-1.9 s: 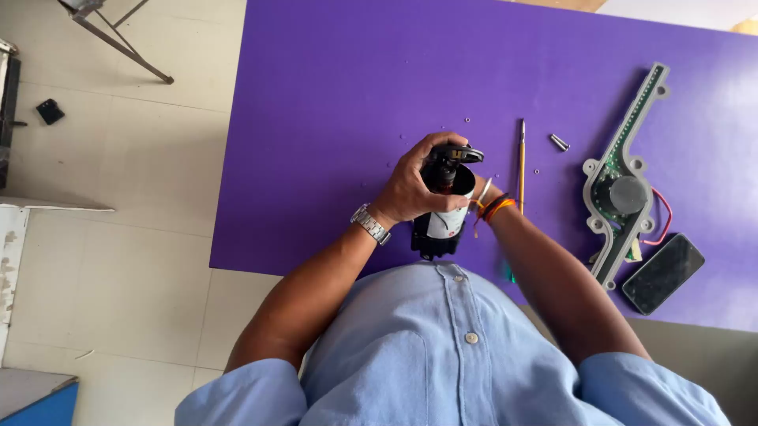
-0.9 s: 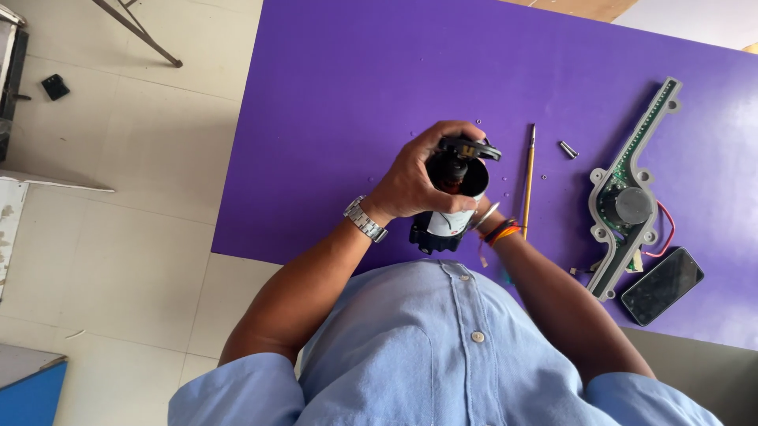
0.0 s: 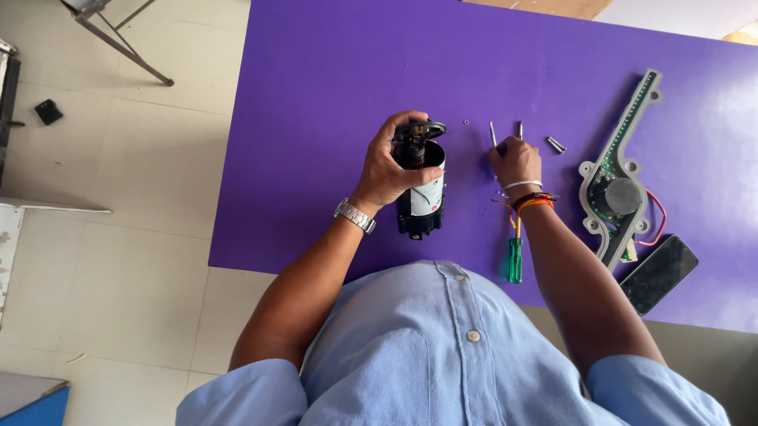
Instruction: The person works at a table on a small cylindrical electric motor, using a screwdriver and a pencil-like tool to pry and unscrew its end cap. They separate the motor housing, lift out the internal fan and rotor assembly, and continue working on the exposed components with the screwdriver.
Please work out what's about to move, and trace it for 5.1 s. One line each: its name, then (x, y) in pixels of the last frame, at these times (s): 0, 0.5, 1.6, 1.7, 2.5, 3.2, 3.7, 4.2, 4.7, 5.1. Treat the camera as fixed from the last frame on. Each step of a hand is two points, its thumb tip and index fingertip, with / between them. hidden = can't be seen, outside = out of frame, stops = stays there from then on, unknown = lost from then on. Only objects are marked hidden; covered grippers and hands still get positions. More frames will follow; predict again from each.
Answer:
black cylindrical motor with white label: (420, 182) (430, 183) (429, 181) (429, 181) (434, 185) (435, 185) (434, 185) (435, 186) (434, 188) (435, 193)
screwdriver with green handle and yellow shaft: (518, 204) (518, 204) (518, 204) (519, 204) (527, 213) (527, 213) (522, 211) (531, 213) (536, 215) (535, 219)
left hand: (438, 173)/(425, 121) (451, 177)/(440, 120) (447, 166)/(429, 116) (447, 167)/(427, 116) (458, 176)/(436, 121) (461, 178)/(439, 121) (460, 177)/(439, 121) (460, 181)/(442, 124) (462, 187)/(448, 133) (463, 186)/(447, 137)
right hand: (491, 150)/(500, 153) (457, 141)/(454, 122) (507, 169)/(536, 158) (507, 192)/(526, 179) (515, 220)/(507, 188) (516, 211)/(504, 183) (514, 212)/(502, 184) (521, 212)/(507, 184) stops

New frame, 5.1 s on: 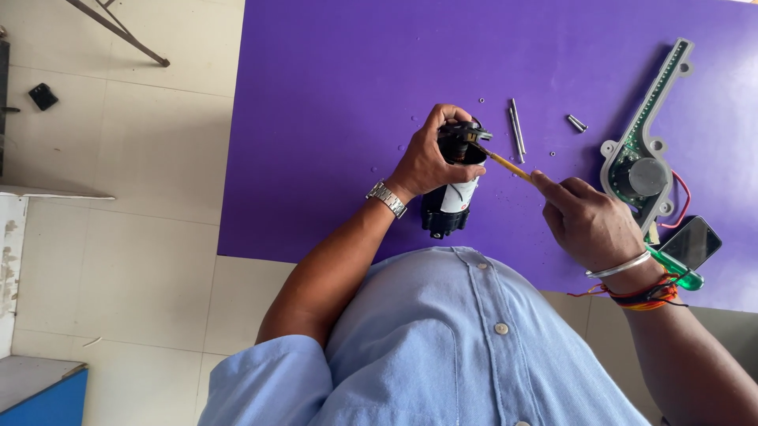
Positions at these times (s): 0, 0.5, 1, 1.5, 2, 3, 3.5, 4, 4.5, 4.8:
black cylindrical motor with white label: (454, 181) (455, 180) (456, 180) (455, 182) (459, 180) (438, 162) (430, 169) stops
screwdriver with green handle and yellow shaft: (577, 209) (596, 199) (612, 167) (624, 167) (594, 213) (564, 207) (551, 183) (563, 180) (563, 181) (571, 175)
left hand: (483, 173)/(466, 122) (483, 170)/(468, 125) (487, 172)/(474, 127) (487, 168)/(472, 130) (491, 154)/(464, 121) (475, 136)/(445, 101) (450, 145)/(433, 112) (445, 149)/(429, 115) (448, 151)/(430, 114) (452, 152)/(434, 116)
right hand: (547, 204)/(533, 175) (558, 194)/(541, 170) (576, 160)/(557, 151) (605, 162)/(600, 152) (570, 202)/(565, 186) (539, 192)/(538, 179) (515, 171)/(517, 162) (512, 168)/(520, 161) (514, 167)/(524, 165) (516, 167)/(526, 158)

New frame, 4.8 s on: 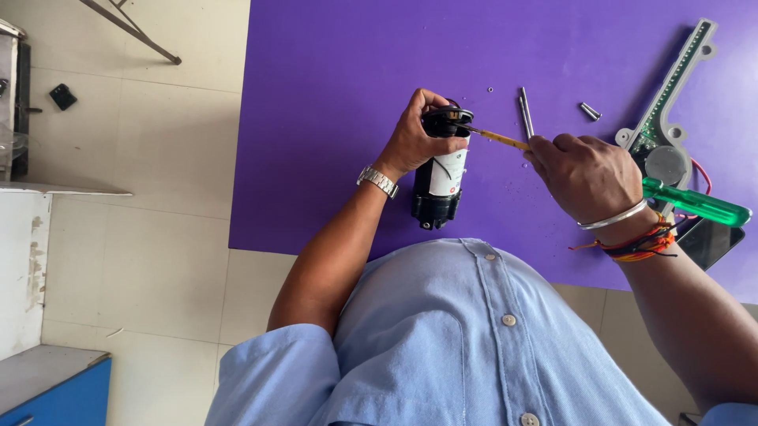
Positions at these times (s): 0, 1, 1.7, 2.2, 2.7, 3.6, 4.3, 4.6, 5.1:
black cylindrical motor with white label: (442, 167) (443, 170) (440, 177) (457, 175) stops
screwdriver with green handle and yellow shaft: (586, 167) (560, 173) (577, 190) (543, 201) (565, 181) (584, 173) (577, 170) (571, 161) (569, 108)
left hand: (463, 145)/(445, 109) (466, 148)/(450, 116) (457, 152)/(441, 127) (492, 146)/(466, 122) (496, 138)/(471, 112) (493, 135)/(465, 107) (493, 136)/(465, 107) (493, 131)/(468, 108) (501, 137)/(468, 110)
right hand: (529, 160)/(539, 151) (522, 163)/(529, 153) (553, 177)/(559, 170) (519, 180)/(523, 175) (554, 173)/(554, 163) (544, 168)/(535, 148) (521, 159)/(517, 151) (505, 159)/(515, 159) (524, 147)/(522, 137)

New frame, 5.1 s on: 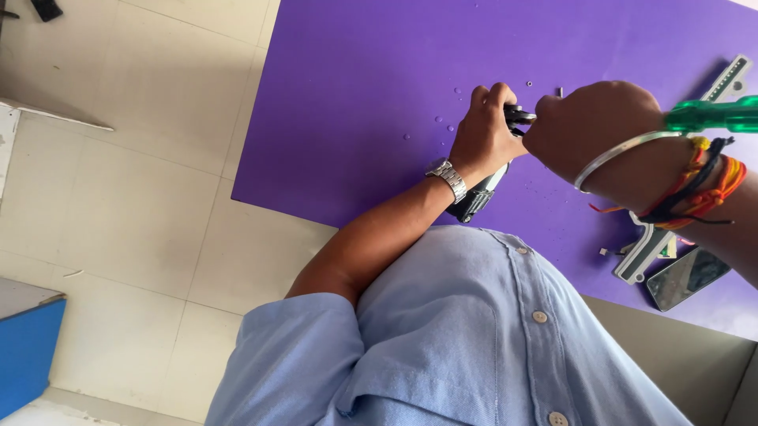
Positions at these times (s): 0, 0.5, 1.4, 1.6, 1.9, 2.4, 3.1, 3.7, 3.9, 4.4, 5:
black cylindrical motor with white label: (489, 166) (489, 165) (481, 167) (480, 165) (480, 163) (479, 163) (474, 160) (466, 170) (467, 169) (462, 170) (453, 176)
screwdriver with green handle and yellow shaft: (634, 118) (663, 171) (647, 168) (629, 155) (626, 136) (620, 110) (631, 180) (598, 211) (615, 204) (616, 186) (611, 187)
left hand: (537, 138)/(510, 103) (528, 133)/(502, 100) (521, 136)/(495, 102) (519, 133)/(494, 100) (520, 134)/(497, 98) (519, 136)/(502, 101) (512, 123)/(481, 94) (492, 145)/(472, 114) (493, 151)/(475, 112) (493, 142)/(473, 109) (487, 149)/(477, 123)
right hand: (575, 150)/(574, 140) (607, 167)/(613, 157) (574, 148)/(590, 151) (559, 141)/(575, 150) (558, 143)/(568, 138) (561, 144)/(566, 120) (579, 164)/(585, 153) (566, 195)/(565, 178) (575, 187)/(573, 171) (566, 168)/(560, 149) (565, 169)/(562, 151)

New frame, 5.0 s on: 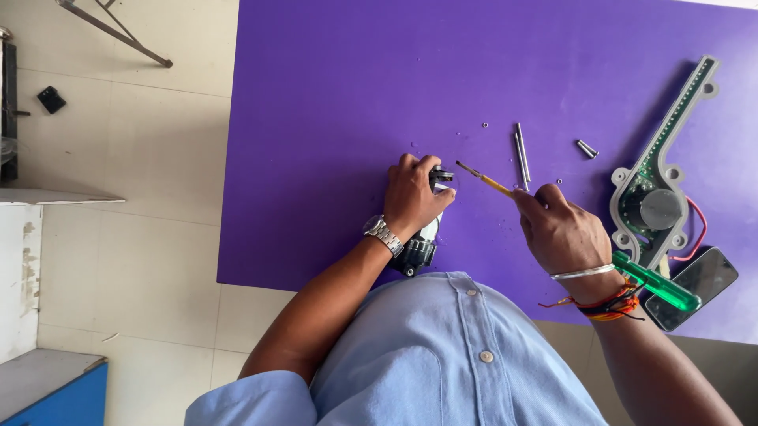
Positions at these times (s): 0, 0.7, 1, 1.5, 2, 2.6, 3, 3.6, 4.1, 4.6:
black cylindrical motor with white label: (423, 222) (426, 207) (425, 206) (420, 213) (420, 214) (419, 214) (420, 217) (415, 219) stops
screwdriver with green handle and yellow shaft: (568, 230) (548, 239) (556, 242) (569, 211) (543, 200) (514, 157) (513, 148) (553, 230) (561, 231) (541, 206)
left hand: (452, 193)/(439, 168) (448, 186)/(438, 151) (448, 184)/(438, 150) (443, 191)/(435, 154) (442, 194)/(434, 157) (450, 195)/(436, 156) (444, 198)/(442, 156) (436, 197)/(438, 170) stops
right hand: (522, 213)/(516, 196) (511, 221)/(508, 207) (513, 224)/(508, 207) (510, 203)/(501, 189) (477, 195)/(487, 197) (465, 192)/(470, 180) (462, 189)/(464, 172) (514, 211)/(514, 199) (510, 217)/(500, 205) (479, 198)/(478, 183)

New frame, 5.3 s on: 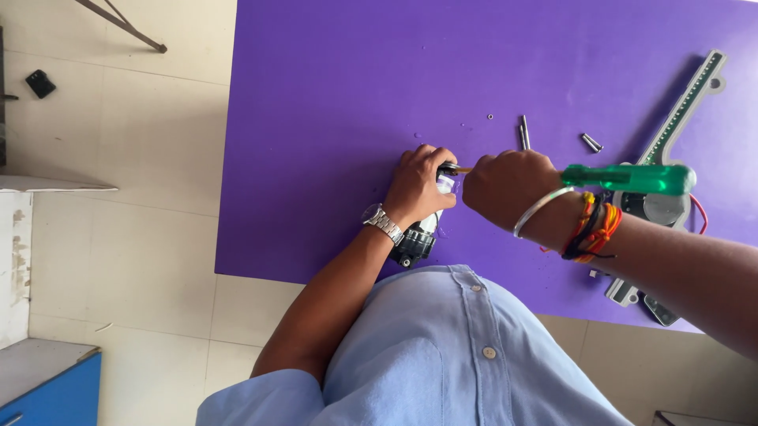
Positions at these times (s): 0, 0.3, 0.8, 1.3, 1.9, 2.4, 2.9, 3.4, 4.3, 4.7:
black cylindrical motor with white label: (424, 215) (424, 215) (420, 217) (420, 215) (430, 214) (444, 221) (454, 235) (454, 231) (460, 171) (473, 157)
screwdriver with green handle and yellow shaft: (550, 175) (540, 172) (503, 159) (654, 181) (523, 222) (527, 217) stops
left hand: (449, 193)/(451, 165) (454, 195)/(454, 166) (450, 193)/(458, 154) (452, 195)/(453, 174) (460, 195)/(461, 169) (471, 223)/(463, 155) (468, 255)/(450, 188) (468, 270)/(452, 190) (445, 208)/(470, 128) (492, 185)/(470, 121)
right hand: (492, 193)/(500, 189) (488, 197)/(492, 185) (484, 206)/(485, 196) (567, 173)/(557, 161) (511, 201)/(515, 184) (489, 200)/(479, 183) (478, 245)/(473, 215) (479, 250)/(455, 194) (487, 192)/(452, 136) (488, 194)/(452, 122)

